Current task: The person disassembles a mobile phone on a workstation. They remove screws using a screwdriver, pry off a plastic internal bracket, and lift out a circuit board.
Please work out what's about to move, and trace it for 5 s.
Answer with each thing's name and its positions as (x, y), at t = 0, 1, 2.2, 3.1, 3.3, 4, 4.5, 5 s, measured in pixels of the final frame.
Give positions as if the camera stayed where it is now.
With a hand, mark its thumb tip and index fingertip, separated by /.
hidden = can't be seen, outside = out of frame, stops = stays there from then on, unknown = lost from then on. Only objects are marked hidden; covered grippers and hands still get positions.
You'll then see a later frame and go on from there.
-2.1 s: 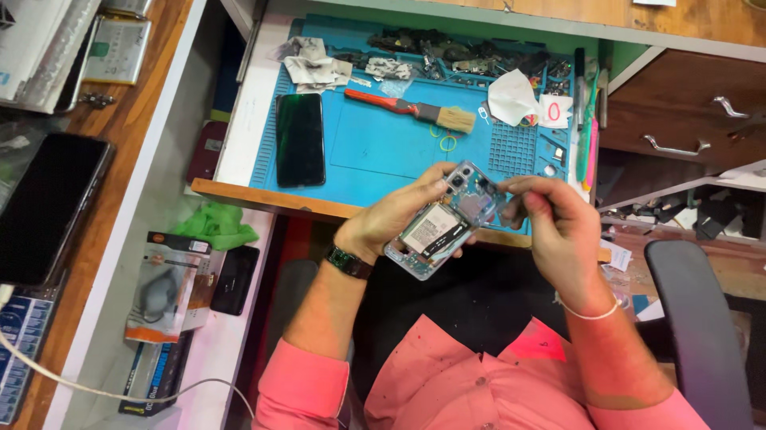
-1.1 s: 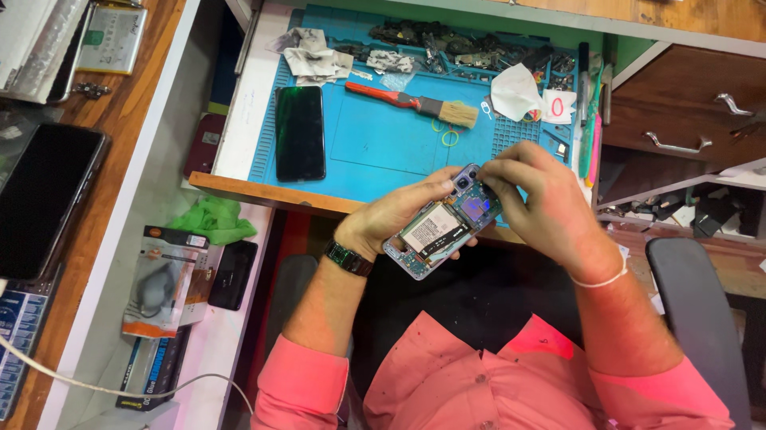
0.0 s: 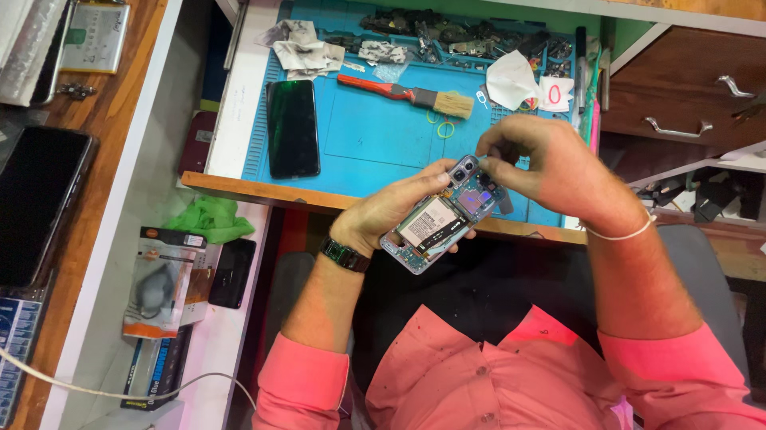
right hand: (486, 168)/(486, 155) (483, 164)/(484, 164) (497, 173)/(498, 171) (507, 185)/(505, 167) (503, 186)/(501, 169) (508, 168)/(499, 162) (506, 165)/(496, 168) (515, 165)/(507, 160)

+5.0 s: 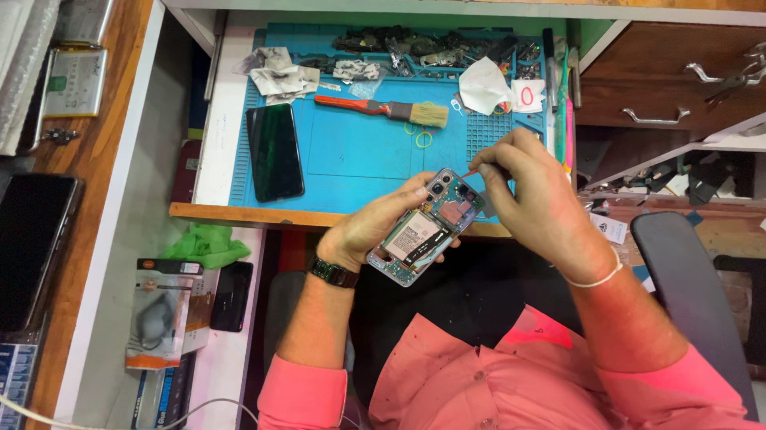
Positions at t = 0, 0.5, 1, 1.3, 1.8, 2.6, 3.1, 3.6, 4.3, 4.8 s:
opened smartphone with exposed battery and circuit board: (425, 227) (425, 226) (424, 225) (445, 220) (463, 237) (464, 250) (455, 247) (444, 230) (459, 217) (458, 219)
small thin metal blade tool: (468, 174) (476, 186) (475, 182) (497, 165) (494, 166) (488, 169) (477, 170) (463, 172) stops
left hand: (424, 186)/(454, 182) (422, 185)/(454, 178) (417, 175)/(456, 172) (414, 178)/(443, 143) (414, 203)/(451, 162) (413, 212)/(457, 175) (415, 246)/(445, 157) (453, 214)/(424, 151) (430, 195)/(418, 159) (431, 192)/(419, 161)
right hand: (486, 169)/(478, 166) (492, 183)/(484, 180) (490, 186)/(484, 179) (509, 168)/(504, 164) (507, 172)/(501, 168) (502, 173)/(494, 169) (477, 188)/(472, 172) (464, 263)/(456, 196) (474, 219)/(448, 194) (485, 215)/(449, 188)

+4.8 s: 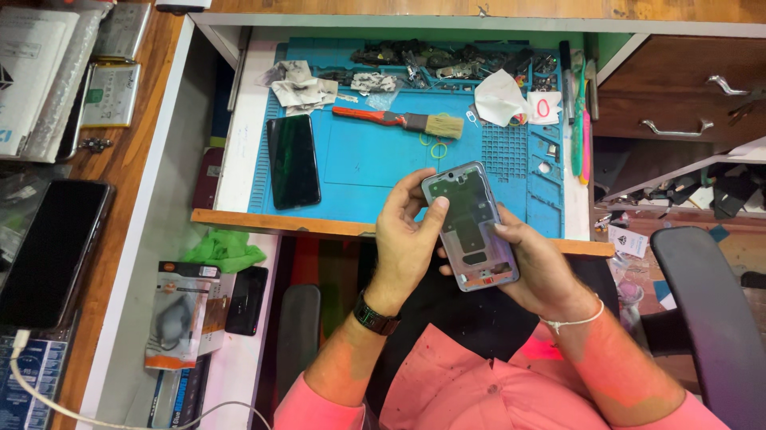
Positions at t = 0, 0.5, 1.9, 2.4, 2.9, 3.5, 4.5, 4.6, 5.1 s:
opened smartphone with exposed battery and circuit board: (470, 227) (456, 217) (422, 181) (445, 189) (452, 192) stops
small dark flat pry pick: hidden hidden (510, 206) (508, 204) (446, 224) hidden hidden hidden hidden
left hand: (444, 200)/(432, 170) (376, 181)/(448, 164) (346, 172)/(394, 156) (373, 172)/(424, 163) (385, 172)/(432, 164) stops
right hand: (497, 224)/(462, 197) (460, 256)/(460, 194) (503, 231)/(494, 205) (507, 215)/(516, 190) (451, 242)/(445, 226) (438, 243)/(428, 227) (442, 244)/(425, 227) stops

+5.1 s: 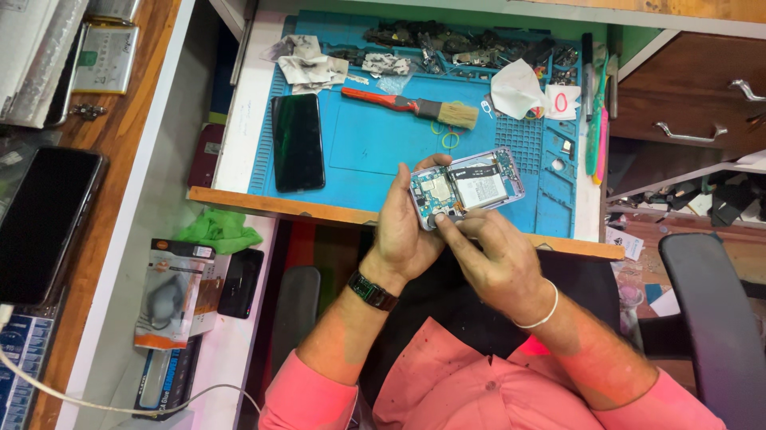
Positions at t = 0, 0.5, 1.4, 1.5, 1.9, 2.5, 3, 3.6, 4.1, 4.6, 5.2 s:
opened smartphone with exposed battery and circuit board: (466, 188) (467, 188) (465, 188) (464, 188) (462, 188) (460, 188) (467, 189) (482, 216) (483, 220) (483, 224) (487, 229)
left hand: (398, 162)/(448, 160) (402, 162)/(449, 157) (403, 162)/(449, 159) (402, 161)/(448, 160) (398, 162)/(445, 159) (396, 164)/(440, 162) (403, 164)/(448, 161) (420, 170)/(473, 177) (424, 172)/(472, 185) (423, 171)/(470, 184) (429, 173)/(480, 187)
right hand: (455, 239)/(439, 216) (470, 227)/(460, 206) (463, 240)/(448, 211) (463, 240)/(447, 211) (460, 239)/(446, 211) (460, 240)/(447, 212) (461, 238)/(450, 213) (488, 191)/(480, 171) (478, 191)/(468, 176) (480, 186)/(466, 177) (474, 192)/(465, 182)

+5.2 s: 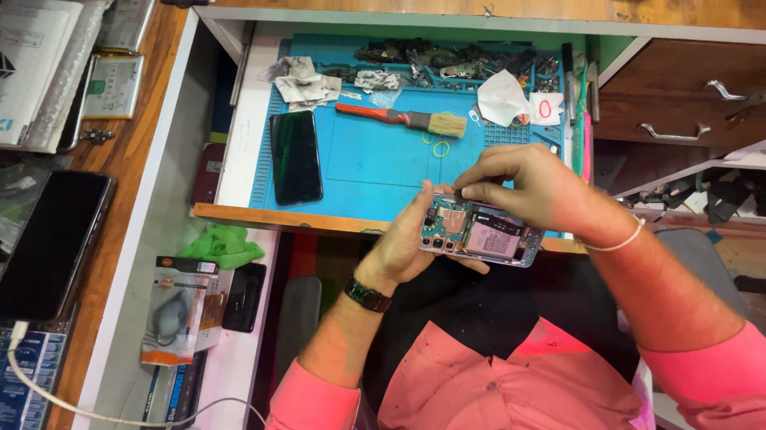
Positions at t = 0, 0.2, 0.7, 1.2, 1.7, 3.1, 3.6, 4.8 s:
left hand: (423, 179)/(473, 191) (424, 178)/(473, 190) (426, 177)/(477, 191) (422, 175)/(477, 191) (426, 179)/(474, 189) (444, 189)/(482, 201) (445, 193)/(482, 197) (447, 198)/(484, 197)
right hand: (466, 195)/(458, 186) (469, 193)/(460, 186) (467, 192)/(459, 180) (473, 200)/(460, 188) (476, 213)/(461, 193) (472, 196)/(464, 191) stops

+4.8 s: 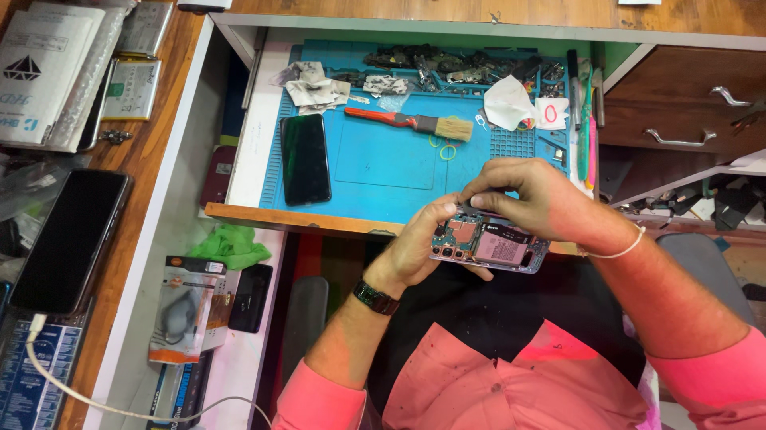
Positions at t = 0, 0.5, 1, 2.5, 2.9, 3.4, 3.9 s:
opened smartphone with exposed battery and circuit board: (488, 239) (487, 240) (486, 237) (642, 319) (653, 318) (586, 272) (508, 235)
small dark flat pry pick: (467, 203) (467, 202) hidden hidden hidden hidden (510, 210)
left hand: (451, 201)/(487, 200) (448, 194)/(489, 198) (445, 192)/(483, 199) (607, 280)/(633, 299) (612, 284)/(638, 306) (547, 236)/(579, 250) (448, 189)/(507, 205)
right hand: (475, 202)/(467, 198) (476, 200)/(466, 197) (474, 198)/(465, 194) (610, 313)/(624, 304) (615, 319)/(631, 306) (556, 290)/(555, 271) (518, 212)/(510, 196)

